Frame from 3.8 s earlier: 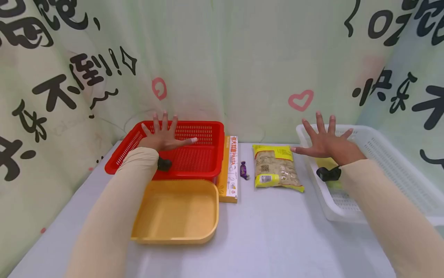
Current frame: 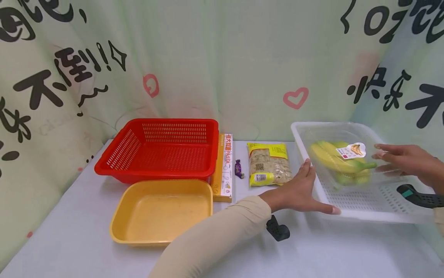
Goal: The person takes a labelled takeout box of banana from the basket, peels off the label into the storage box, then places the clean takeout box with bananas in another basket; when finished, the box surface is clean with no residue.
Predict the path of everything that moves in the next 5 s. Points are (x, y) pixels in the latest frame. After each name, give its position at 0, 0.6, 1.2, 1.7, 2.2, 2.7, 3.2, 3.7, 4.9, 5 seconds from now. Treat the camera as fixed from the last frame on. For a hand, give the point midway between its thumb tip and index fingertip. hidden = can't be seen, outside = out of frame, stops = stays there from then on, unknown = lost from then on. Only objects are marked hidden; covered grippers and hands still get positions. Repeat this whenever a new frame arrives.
clear plastic box of bananas: (343, 161) (350, 155) (338, 161) (317, 171) (298, 179) (281, 192) (270, 208) (266, 217) (265, 231) (265, 231)
white banana sticker label: (352, 151) (357, 145) (346, 151) (329, 162) (311, 171) (294, 186) (281, 200) (277, 211) (273, 224) (273, 224)
right hand: (379, 149) (385, 142) (366, 141) (343, 145) (323, 150) (304, 163) (290, 175) (283, 184) (273, 194) (274, 194)

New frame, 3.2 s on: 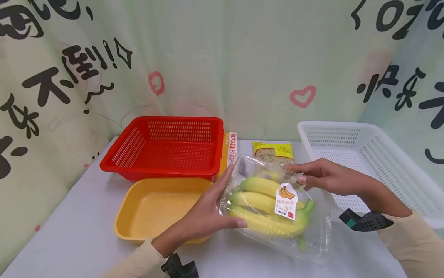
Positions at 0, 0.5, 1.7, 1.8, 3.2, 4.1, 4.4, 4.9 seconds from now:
clear plastic box of bananas: (275, 208) (271, 217) (270, 232) stops
white banana sticker label: (287, 201) (282, 212) (278, 225) (278, 225) (279, 227) stops
left hand: (246, 190) (242, 206) (240, 225) stops
right hand: (296, 175) (288, 184) (279, 194) (279, 194) (278, 212) (284, 215) (285, 213) (287, 213)

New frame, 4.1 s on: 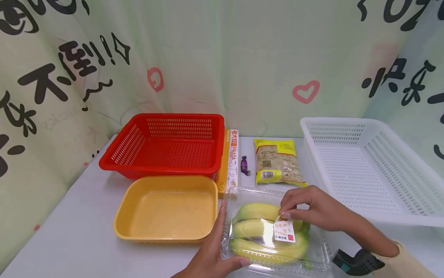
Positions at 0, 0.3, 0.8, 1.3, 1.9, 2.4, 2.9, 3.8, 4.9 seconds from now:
white banana sticker label: (284, 228) (285, 227) (285, 227) (286, 227) (287, 226) (288, 225) (290, 225) (292, 224) (310, 208)
right hand: (287, 215) (288, 213) (290, 212) (291, 211) (295, 209) (296, 210) (299, 210) (300, 207) (311, 198)

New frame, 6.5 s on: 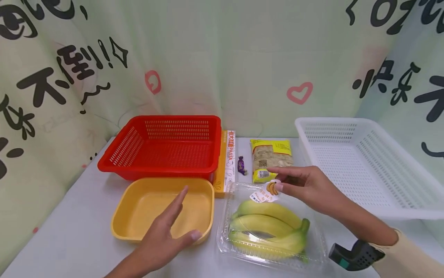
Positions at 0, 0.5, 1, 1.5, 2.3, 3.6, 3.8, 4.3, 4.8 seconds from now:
white banana sticker label: (266, 193) (246, 202) (225, 207) (199, 208) (179, 208) (185, 213) stops
left hand: (202, 205) (160, 199) (137, 204) (142, 207) (145, 210) unknown
right hand: (275, 180) (258, 193) (238, 198) (211, 198) (190, 200) (200, 204) (198, 200) (203, 195) (225, 192)

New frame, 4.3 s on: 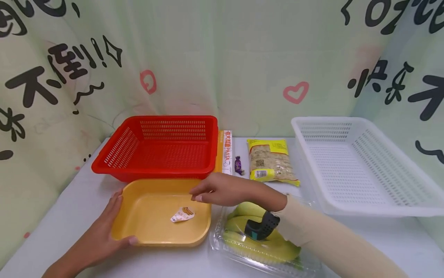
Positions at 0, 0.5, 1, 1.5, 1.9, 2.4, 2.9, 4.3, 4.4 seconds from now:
clear plastic box of bananas: (265, 232) (265, 232) (265, 232) (265, 232) (265, 232) (269, 230) (268, 229) (248, 180) (244, 175)
left hand: (141, 212) (153, 207) (193, 207) (221, 215) (233, 218) (237, 221) (238, 222) (218, 174) (215, 170)
right hand: (201, 196) (223, 193) (248, 197) (276, 201) (305, 205) (321, 227) (316, 232) (295, 181) (291, 175)

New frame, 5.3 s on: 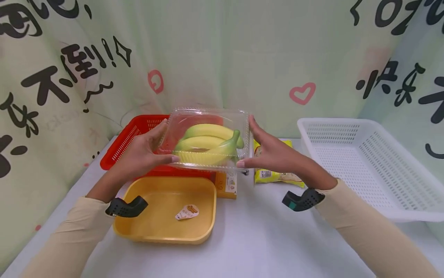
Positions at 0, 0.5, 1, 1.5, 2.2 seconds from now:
clear plastic box of bananas: (206, 141) (188, 134) (179, 137) (176, 141) (176, 146)
left hand: (183, 138) (168, 131) (159, 134) (158, 139) (160, 146)
right hand: (247, 138) (228, 132) (214, 136) (209, 141) (208, 144)

